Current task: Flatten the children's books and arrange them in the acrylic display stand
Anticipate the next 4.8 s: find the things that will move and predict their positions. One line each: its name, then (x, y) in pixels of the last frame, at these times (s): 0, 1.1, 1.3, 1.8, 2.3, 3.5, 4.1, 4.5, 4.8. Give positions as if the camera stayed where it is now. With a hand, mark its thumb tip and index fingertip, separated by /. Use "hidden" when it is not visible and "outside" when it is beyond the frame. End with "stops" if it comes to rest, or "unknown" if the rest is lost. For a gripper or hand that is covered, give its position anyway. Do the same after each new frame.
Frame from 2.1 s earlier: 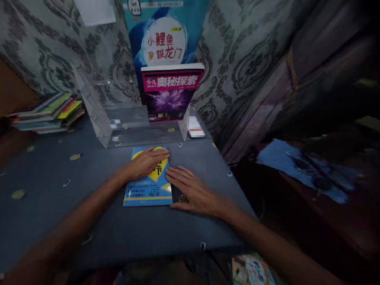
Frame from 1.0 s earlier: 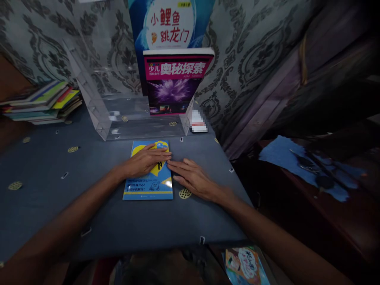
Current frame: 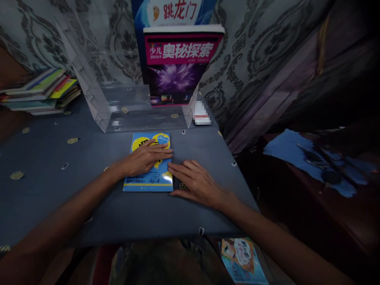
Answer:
left hand: (157, 159)/(172, 157) (158, 167)/(173, 164) (159, 170)/(174, 166) (163, 170)/(173, 166) (163, 170)/(173, 167) (157, 169)/(172, 163) (158, 169)/(172, 164) (157, 171)/(173, 166) (156, 173)/(172, 170)
right hand: (169, 195)/(165, 171) (171, 189)/(165, 175) (172, 190)/(166, 177) (171, 190)/(166, 177) (171, 189)/(167, 177) (172, 188)/(166, 176) (175, 185)/(168, 175) (176, 186)/(169, 176) (176, 190)/(169, 180)

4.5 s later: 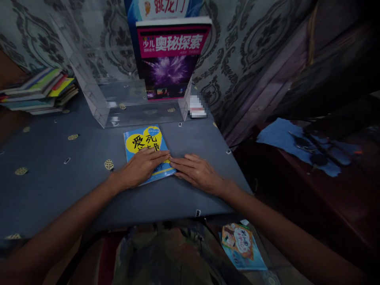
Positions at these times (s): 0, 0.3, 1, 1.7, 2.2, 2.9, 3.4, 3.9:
left hand: (156, 161)/(171, 156) (155, 163)/(170, 159) (156, 169)/(172, 165) (158, 178)/(170, 170) (159, 188)/(168, 172) (148, 199)/(159, 180) (140, 204)/(152, 183) (122, 207)/(135, 186)
right hand: (174, 173)/(168, 165) (175, 177)/(168, 168) (178, 181)/(170, 173) (178, 185)/(170, 176) (174, 188)/(167, 176) (167, 191)/(159, 178) (159, 193)/(152, 183) (148, 194)/(142, 185)

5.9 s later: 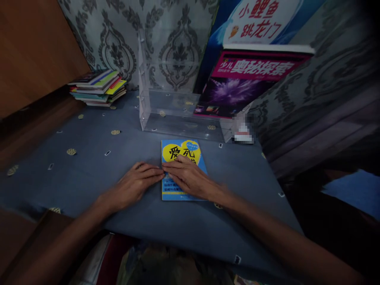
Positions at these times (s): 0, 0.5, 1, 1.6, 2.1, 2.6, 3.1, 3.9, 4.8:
blue book with yellow heart: (183, 168) (183, 168) (183, 168) (183, 168) (183, 168) (187, 172) (193, 174) (211, 152) (208, 148)
left hand: (150, 181)/(169, 176) (152, 168)/(169, 164) (153, 169)/(169, 164) (153, 167)/(169, 164) (155, 166)/(165, 164) (170, 162)/(166, 149) (183, 162)/(177, 151) (191, 151)/(190, 145) (195, 150)/(186, 138)
right hand: (167, 173)/(158, 171) (166, 161)/(159, 160) (164, 148)/(159, 146) (185, 147)/(179, 144) (200, 155)/(194, 148) (202, 180)/(199, 164) (206, 179)/(206, 155) (230, 168)/(227, 168) (233, 163)/(225, 159)

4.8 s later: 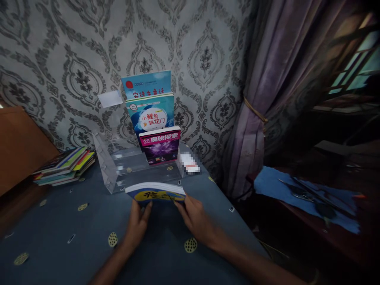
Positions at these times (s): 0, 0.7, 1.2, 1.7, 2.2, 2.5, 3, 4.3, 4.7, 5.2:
blue book with yellow heart: (156, 196) (161, 173) (158, 146) (159, 138) (161, 138) (161, 140) (161, 144) stops
left hand: (150, 200)/(145, 191) (156, 181)/(150, 169) (153, 157)/(145, 143) (151, 147)/(143, 136) (153, 149)/(145, 139) (152, 148)/(145, 138) (151, 151)/(144, 140) (147, 151)/(146, 142) (146, 151)/(146, 141) (146, 151)/(144, 139)
right hand: (176, 202)/(172, 200) (175, 179)/(174, 175) (173, 151)/(174, 149) (172, 142)/(173, 139) (173, 144)/(176, 145) (174, 144)/(175, 144) (176, 146)/(174, 136) (176, 147)/(173, 143) (175, 146)/(173, 141) (175, 146)/(172, 137)

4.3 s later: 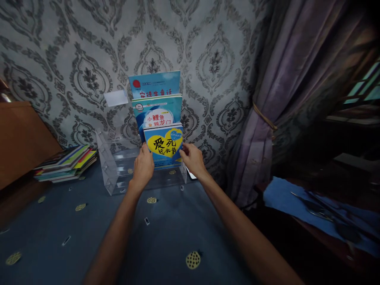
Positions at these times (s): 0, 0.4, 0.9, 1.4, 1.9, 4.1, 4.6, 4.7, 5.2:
right hand: (180, 150)/(177, 146) (179, 150)/(177, 144) (179, 150)/(176, 140) (179, 151)/(176, 141) (178, 153)/(177, 141) (138, 222)/(133, 228) (139, 218)/(134, 227) stops

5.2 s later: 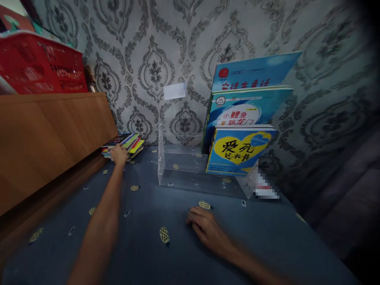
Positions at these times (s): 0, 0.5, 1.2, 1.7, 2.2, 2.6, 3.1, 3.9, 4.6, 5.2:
black paperback book: (118, 142) (118, 141) (122, 142) (122, 141) (123, 140) (122, 141) (117, 146) (109, 176) (134, 202) (220, 248)
left hand: (124, 146)/(125, 144) (123, 142)/(121, 141) (127, 152)/(124, 142) (118, 149)/(123, 144) (123, 146)/(122, 143) (119, 145)/(118, 143) (117, 153)/(119, 146) (107, 188)/(109, 179) (127, 195)/(124, 191) (187, 238)/(182, 234)
right hand: (194, 220)/(189, 228) (195, 221)/(189, 227) (193, 219)/(189, 227) (194, 219)/(189, 227) (193, 219)/(189, 227) (194, 219)/(188, 226) (194, 218)/(188, 226) (193, 219)/(187, 226) (193, 216)/(185, 220) (206, 236)/(195, 235)

